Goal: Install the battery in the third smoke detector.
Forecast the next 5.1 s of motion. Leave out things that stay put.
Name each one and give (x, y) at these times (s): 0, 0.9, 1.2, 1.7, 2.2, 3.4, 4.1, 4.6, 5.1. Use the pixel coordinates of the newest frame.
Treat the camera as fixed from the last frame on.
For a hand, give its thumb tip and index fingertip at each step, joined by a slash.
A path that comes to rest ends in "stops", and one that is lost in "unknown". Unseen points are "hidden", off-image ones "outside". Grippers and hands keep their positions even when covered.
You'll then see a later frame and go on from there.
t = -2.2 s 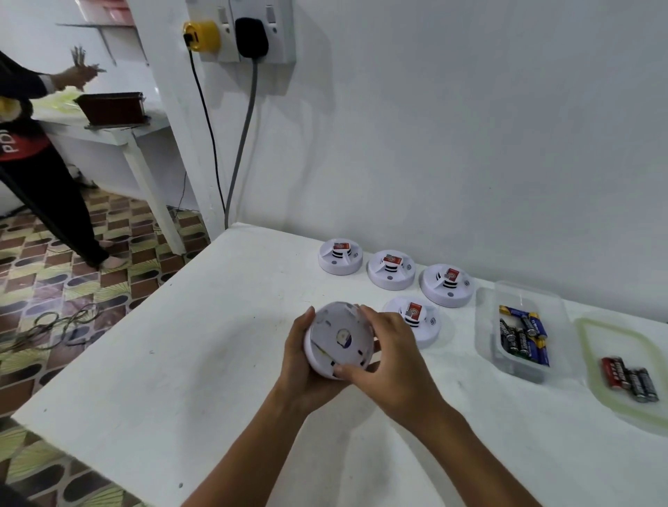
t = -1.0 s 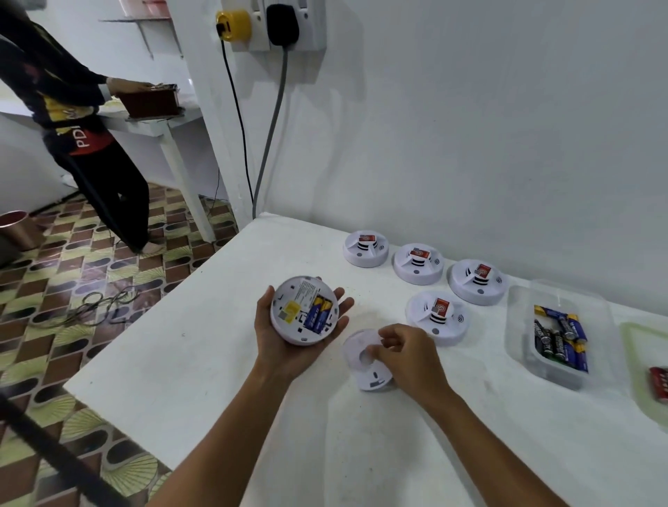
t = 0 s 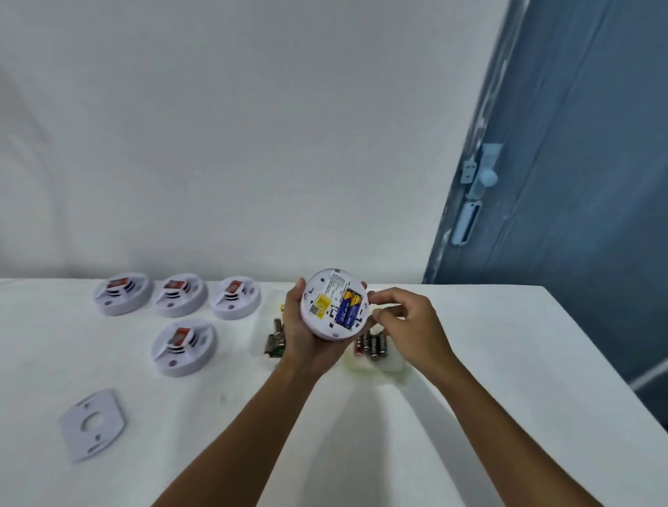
white round smoke detector: (334, 304) (355, 310) (351, 305) (353, 307) (350, 307) (342, 305) (337, 296) (334, 299) (322, 297)
blue and yellow AA battery: (353, 310) (369, 314) (383, 305) (397, 351) hidden hidden hidden hidden hidden
blue and yellow AA battery: (344, 307) (363, 317) (360, 309) (361, 311) (356, 313) (351, 311) (350, 300) (360, 306) (368, 299)
left hand: (309, 278)/(351, 277) (348, 290)/(373, 287) (344, 284)/(364, 281) (341, 283)/(365, 282) (339, 285)/(368, 283) (323, 281)/(358, 284) (316, 271)/(352, 273) (310, 276)/(348, 274) (294, 273)/(337, 270)
right hand: (377, 311)/(365, 302) (366, 309)/(382, 305) (388, 299)/(395, 293) (387, 331)/(389, 324) (354, 318)/(364, 297) (353, 325)/(352, 300) (351, 310)/(350, 298) (361, 313)/(360, 294) (369, 304)/(370, 284)

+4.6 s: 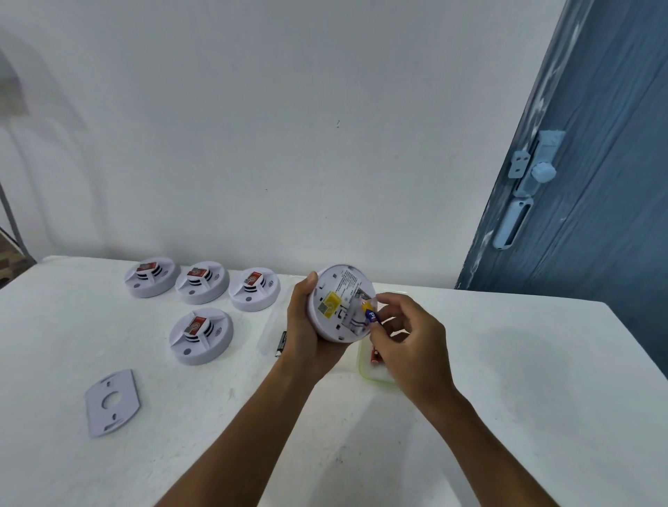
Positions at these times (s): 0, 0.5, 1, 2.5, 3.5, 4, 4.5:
white round smoke detector: (342, 303) (329, 301) (335, 299) (356, 313) (368, 311) (360, 307) (367, 320)
blue and yellow AA battery: hidden hidden hidden (416, 361) (391, 313) (380, 317) (377, 341)
blue and yellow AA battery: (371, 314) (379, 307) (352, 308) (366, 317) (379, 315) (371, 311) (370, 332)
left hand: (318, 277)/(360, 277) (300, 273)/(348, 272) (319, 274)/(358, 274) (337, 285)/(376, 283) (342, 283)/(385, 286) (333, 278)/(379, 282) (342, 284)/(388, 299)
right hand: (371, 322)/(372, 300) (380, 313)/(381, 291) (354, 317)/(362, 307) (413, 365)/(413, 335) (391, 303)/(401, 295) (392, 313)/(387, 295) (375, 317)/(374, 288)

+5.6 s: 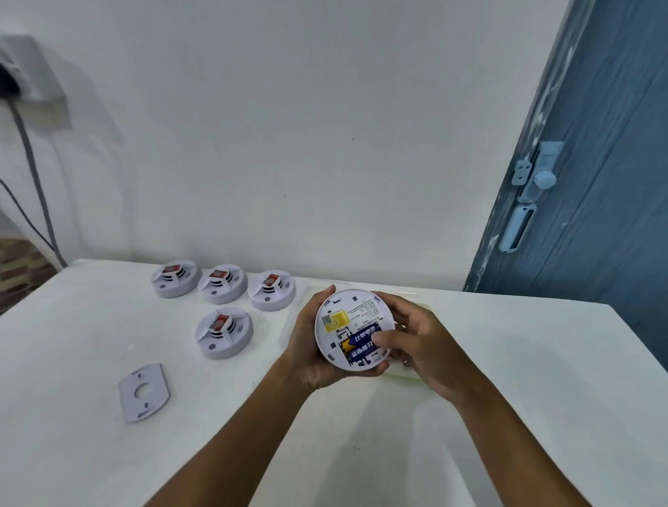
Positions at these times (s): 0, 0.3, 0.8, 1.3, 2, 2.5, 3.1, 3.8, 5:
white round smoke detector: (354, 329) (243, 332) (41, 367) (56, 360) (65, 350) (66, 351) (67, 359) (82, 366) (118, 376)
white plastic mounting plate: (143, 392) (143, 392) (136, 390) (125, 356) (64, 348) (59, 350) (69, 357) (84, 363) hidden
blue and yellow AA battery: (364, 350) (256, 349) (64, 374) (76, 366) hidden hidden hidden hidden hidden
blue and yellow AA battery: (360, 337) (250, 339) (53, 369) (65, 362) hidden hidden hidden hidden hidden
left hand: (344, 291)/(381, 311) (226, 293)/(269, 310) (7, 341)/(72, 337) (23, 335)/(81, 331) (38, 321)/(89, 321) (40, 323)/(85, 325) (43, 327)/(92, 330) (65, 334)/(108, 340) (97, 364)/(118, 349)
right hand: (369, 337)/(362, 299) (269, 317)/(268, 297) (100, 405)/(140, 357) (88, 367)/(135, 320) (42, 368)/(50, 335) (34, 368)/(48, 338) (47, 371)/(65, 338) (55, 371)/(90, 328) (97, 411)/(123, 356)

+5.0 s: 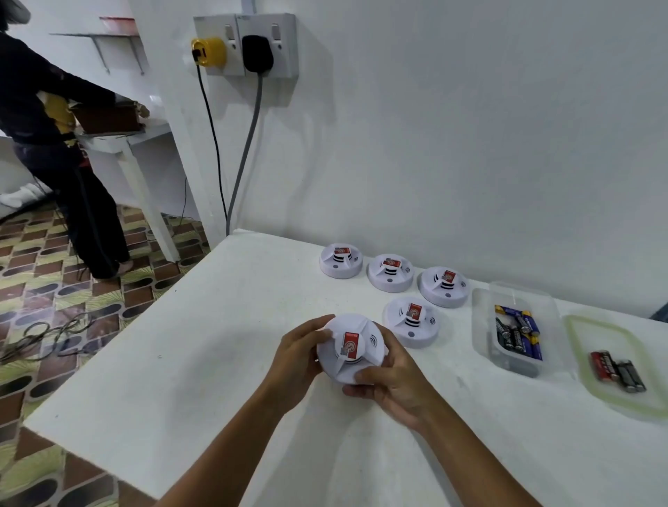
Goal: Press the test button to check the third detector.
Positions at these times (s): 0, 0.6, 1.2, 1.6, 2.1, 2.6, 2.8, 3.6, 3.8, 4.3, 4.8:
white round smoke detector: (351, 348) (358, 353) (359, 352) stops
left hand: (327, 333)/(339, 322) (328, 343)/(339, 328) stops
right hand: (350, 379)/(351, 329) (357, 383)/(363, 332) (357, 381)/(365, 332) (357, 380)/(365, 331) (356, 380)/(366, 331) (356, 379)/(366, 331) (356, 379)/(367, 331) (393, 335)/(356, 331) (394, 336)/(355, 328) (392, 338)/(355, 333) (390, 339)/(355, 336)

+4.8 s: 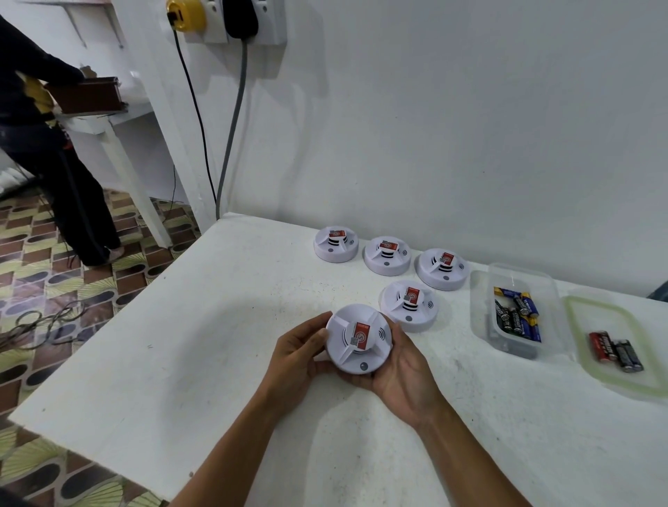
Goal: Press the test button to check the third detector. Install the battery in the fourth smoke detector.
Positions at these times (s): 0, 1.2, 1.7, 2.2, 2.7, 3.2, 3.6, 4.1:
white round smoke detector: (359, 339) (358, 340) (358, 340) (358, 341) (359, 341) (346, 290) stops
left hand: (325, 331)/(334, 317) (325, 330)/(328, 319) (325, 330)/(329, 321) (326, 331)/(328, 318) (331, 332)/(335, 320) (361, 319)/(344, 267) (365, 310)/(341, 264) (363, 308)/(338, 261)
right hand: (387, 323)/(350, 321) (385, 324)/(351, 319) (384, 325)/(350, 322) (386, 324)/(352, 322) (386, 325)/(351, 323) (373, 289)/(383, 271) (388, 317)/(414, 282) (389, 317)/(415, 282)

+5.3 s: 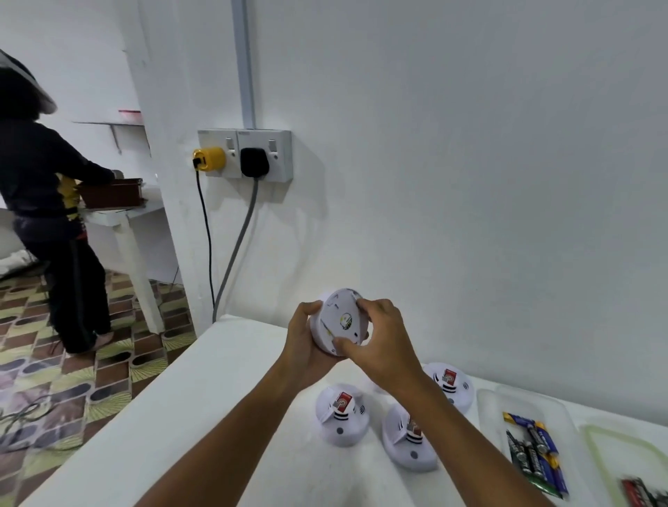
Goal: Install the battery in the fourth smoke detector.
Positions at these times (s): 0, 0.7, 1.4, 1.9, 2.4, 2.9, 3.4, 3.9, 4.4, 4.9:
white round smoke detector: (338, 322) (344, 363) (293, 380) (426, 365) outside (662, 450) (630, 428) (623, 426) (640, 432) (638, 430)
white plastic mounting plate: (343, 321) (351, 364) (329, 491) outside stops
blue PKCELL battery: hidden hidden (304, 401) (462, 393) outside outside outside outside hidden hidden
left hand: (323, 304)/(359, 302) (337, 335)/(369, 347) (278, 360)/(309, 361) (420, 345)/(446, 351) (665, 402)/outside (639, 415)/outside (616, 401)/(647, 412) (612, 397)/(640, 410) (619, 399)/outside (621, 399)/outside
right hand: (334, 336)/(355, 296) (339, 389)/(357, 334) outside/(330, 466) (472, 428)/(470, 418) outside outside outside outside outside/(658, 424) outside/(652, 436)

